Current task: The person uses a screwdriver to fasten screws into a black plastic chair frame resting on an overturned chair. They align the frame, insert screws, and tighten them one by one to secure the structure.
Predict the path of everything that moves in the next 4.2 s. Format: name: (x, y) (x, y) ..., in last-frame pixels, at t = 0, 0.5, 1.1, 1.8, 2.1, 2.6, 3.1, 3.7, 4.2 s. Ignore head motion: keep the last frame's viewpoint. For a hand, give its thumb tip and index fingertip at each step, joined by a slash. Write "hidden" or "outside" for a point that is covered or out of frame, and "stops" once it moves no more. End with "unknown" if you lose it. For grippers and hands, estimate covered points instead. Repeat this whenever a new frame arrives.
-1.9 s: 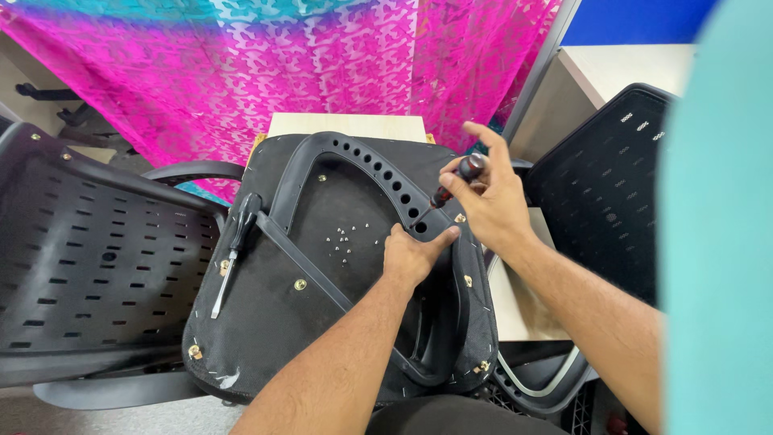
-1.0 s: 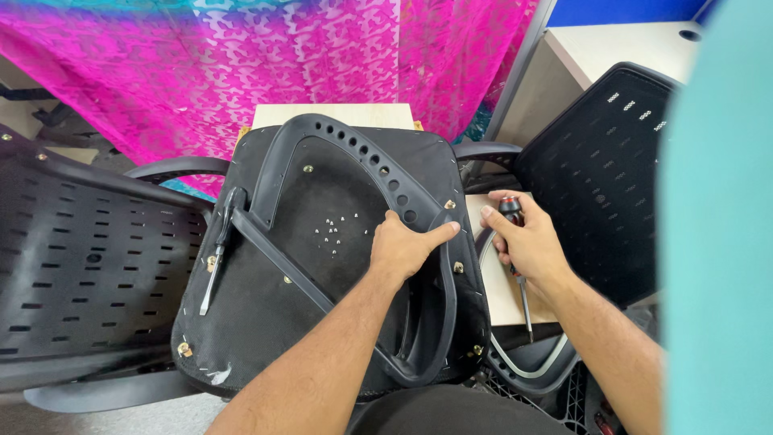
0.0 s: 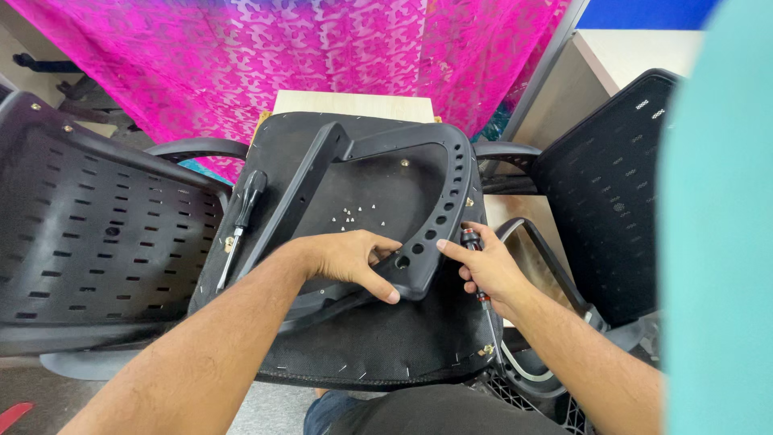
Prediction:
black plastic armrest frame: (449, 208) (439, 218) stops
red and black screwdriver: (481, 280) (466, 273) (492, 251) (495, 178) (484, 183) (484, 179) (481, 178) (484, 178) (491, 175)
small metal screw: hidden hidden hidden (365, 214) (384, 207) (387, 200) (382, 197) (384, 191) (396, 194)
left hand: (391, 300)/(399, 250) (365, 306)/(374, 255) (326, 229)/(327, 225) (365, 216)/(367, 218) (379, 212)/(387, 209) (378, 203)/(388, 199) (374, 199)/(381, 198) (382, 197)/(383, 189) (393, 200)/(395, 187)
right hand: (440, 245)/(461, 226) (429, 261)/(448, 243) (497, 205)/(478, 185) (552, 154)/(556, 145) (539, 160)/(533, 151) (535, 157)/(541, 149) (527, 155)/(535, 152) (516, 161)/(546, 148) (524, 160)/(556, 146)

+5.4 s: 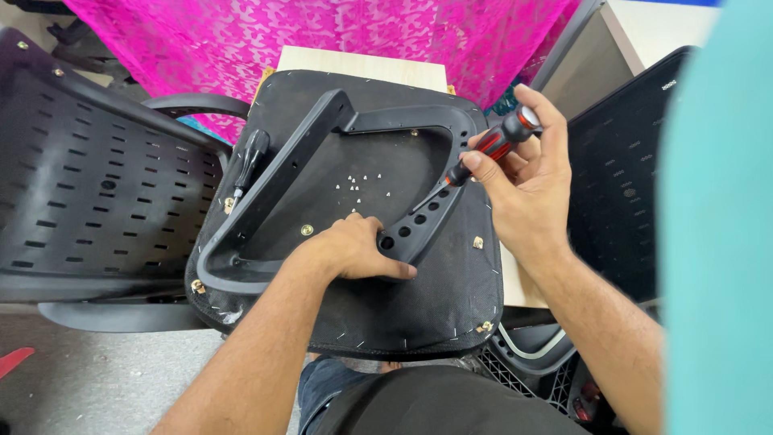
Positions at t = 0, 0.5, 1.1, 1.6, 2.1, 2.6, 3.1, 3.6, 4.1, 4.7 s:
black plastic armrest frame: (435, 205) (432, 207) (478, 214) (478, 214) (478, 214) (478, 214) (478, 214) (477, 209) (476, 207) (483, 211)
red and black screwdriver: (476, 157) (513, 144) (560, 156) (586, 165) (569, 155) (567, 155) (573, 153) (541, 139) (535, 133) (565, 134)
small metal screw: (411, 213) (442, 188) (445, 200) (459, 195) (475, 189) (474, 184) (476, 181) (469, 198) (468, 194) (480, 181)
left hand: (408, 279)/(373, 231) (406, 278)/(378, 229) (430, 203)/(432, 198) (452, 198)/(449, 196) (468, 193)/(468, 194) (467, 188)/(465, 190) (467, 178)/(473, 173) (471, 207)/(464, 200) (465, 197)/(466, 197) (480, 187)/(479, 184)
right hand: (468, 160)/(519, 95) (518, 133)/(576, 83) (569, 141)/(635, 106) (603, 149)/(673, 114) (590, 139)/(652, 106) (573, 147)/(654, 110) (579, 151)/(676, 103) (531, 145)/(599, 71) (521, 140)/(587, 64) (557, 132)/(642, 70)

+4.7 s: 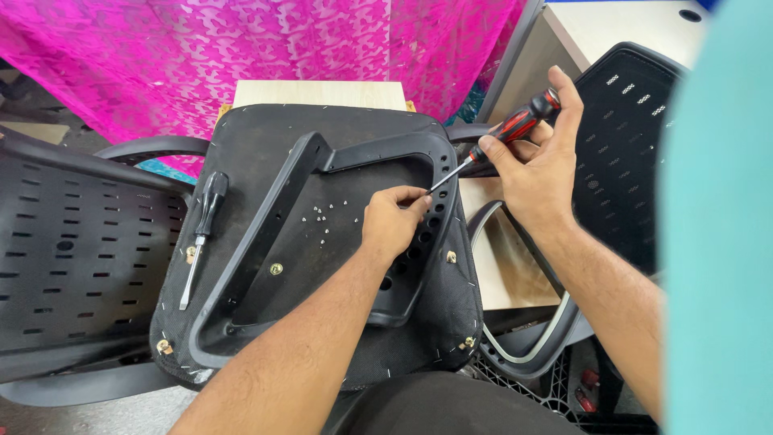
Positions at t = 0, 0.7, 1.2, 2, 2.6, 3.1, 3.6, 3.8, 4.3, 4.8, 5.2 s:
red and black screwdriver: (496, 141) (506, 138) (500, 136) (507, 137) (489, 146) (447, 149) (434, 153) (428, 147) (443, 152) (424, 160) (437, 158)
small metal screw: (428, 193) (429, 188) (423, 190) (421, 182) (435, 202) (429, 211) (426, 214) stops
left hand: (429, 199)/(429, 196) (427, 195)/(428, 189) (419, 197)/(423, 191) (421, 187)/(420, 181) (430, 211)/(429, 200) (428, 216)/(425, 211) (422, 218)/(425, 215) (424, 217)/(428, 219) stops
right hand: (490, 140)/(556, 74) (503, 134)/(577, 75) (505, 139)/(559, 73) (501, 140)/(591, 76) (478, 158)/(544, 75) (440, 174)/(461, 82) (430, 177)/(434, 91) (424, 154)/(418, 85) (428, 136)/(433, 93) (410, 144)/(406, 102) (422, 140)/(422, 103)

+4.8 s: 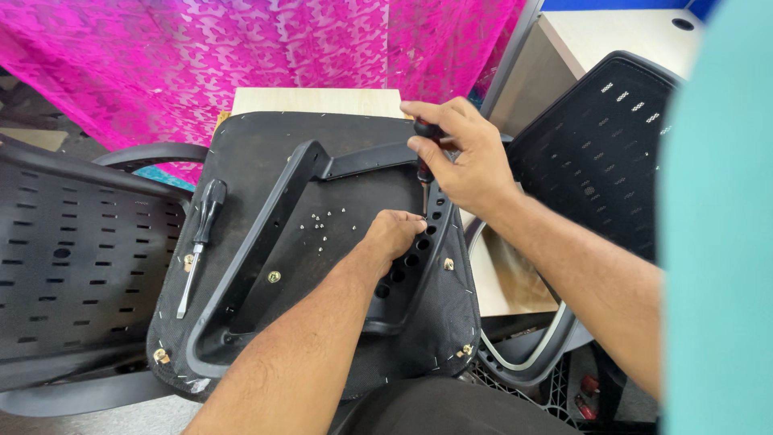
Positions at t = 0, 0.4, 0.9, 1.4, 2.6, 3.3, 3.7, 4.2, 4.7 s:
red and black screwdriver: (426, 163) (439, 161) (423, 164) (436, 165) (424, 161) (432, 159) (423, 163) (426, 159) (442, 153)
right hand: (413, 147)/(409, 106) (424, 144)/(424, 106) (413, 156)/(402, 110) (421, 149)/(418, 115) (417, 153)/(406, 109) (429, 145)/(421, 104) (413, 151)/(401, 110) (410, 148)/(410, 107) (426, 144)/(439, 107)

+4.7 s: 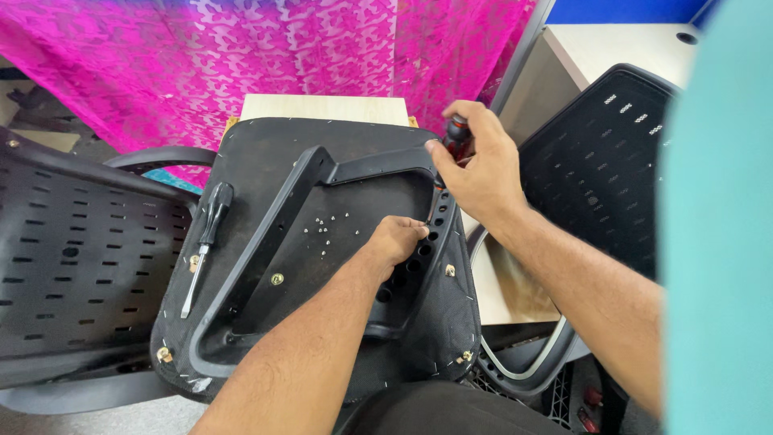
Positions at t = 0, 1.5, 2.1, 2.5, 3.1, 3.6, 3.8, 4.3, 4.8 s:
black plastic armrest frame: (432, 237) (432, 237) (434, 236) (434, 239) (425, 284) (410, 316) (398, 321) (358, 299) (348, 307)
red and black screwdriver: (447, 163) (416, 169) (443, 154) (529, 164) (507, 265) (507, 299) (504, 319) (484, 323) (501, 332)
left hand: (427, 230)/(431, 233) (427, 231)/(432, 232) (429, 234)/(425, 235) (438, 283)/(412, 247) (381, 318)/(396, 263) (352, 336)/(382, 283) (333, 341)/(371, 291) (334, 250)/(334, 232) (351, 233)/(353, 231)
right hand: (431, 154)/(445, 118) (398, 169)/(400, 119) (434, 145)/(445, 92) (529, 129)/(557, 86) (468, 227)/(481, 214) (472, 273)/(493, 250) (464, 289)/(489, 268) (439, 298)/(463, 278) (464, 289)/(473, 266)

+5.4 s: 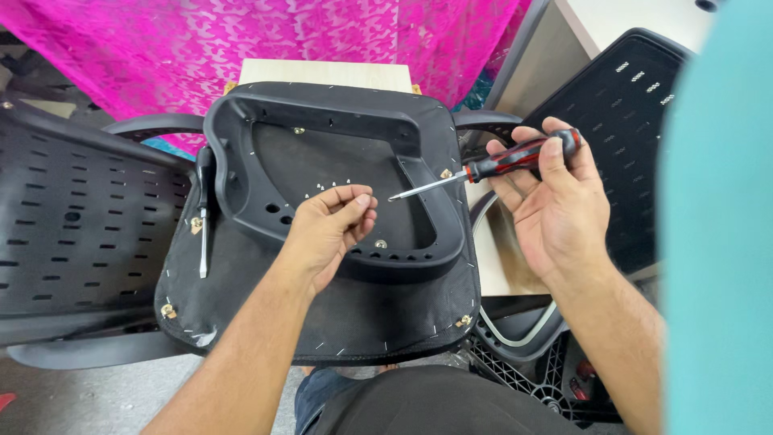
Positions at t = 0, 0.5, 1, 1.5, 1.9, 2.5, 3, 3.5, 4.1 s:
black plastic armrest frame: (360, 256) (360, 256) (360, 256) (360, 256) (360, 256) (344, 243) stops
red and black screwdriver: (492, 167) (468, 174) (475, 170) (492, 160) (521, 154) (496, 171) (467, 171) (460, 172) (470, 174)
small metal screw: (371, 197) (370, 205) (376, 197) (392, 182) (412, 175) (444, 235) (436, 238) stops
left hand: (363, 195)/(370, 192) (360, 206)/(369, 203) (365, 197)/(374, 196) (381, 181)/(389, 176) (388, 172)/(404, 166) (454, 269)/(426, 241) stops
right hand: (559, 140)/(550, 125) (529, 150)/(522, 138) (520, 142)/(544, 122) (508, 149)/(564, 118) (541, 143)/(599, 115) (490, 175)/(533, 85) (458, 184)/(490, 92) (468, 161)/(470, 109) (471, 154)/(466, 106)

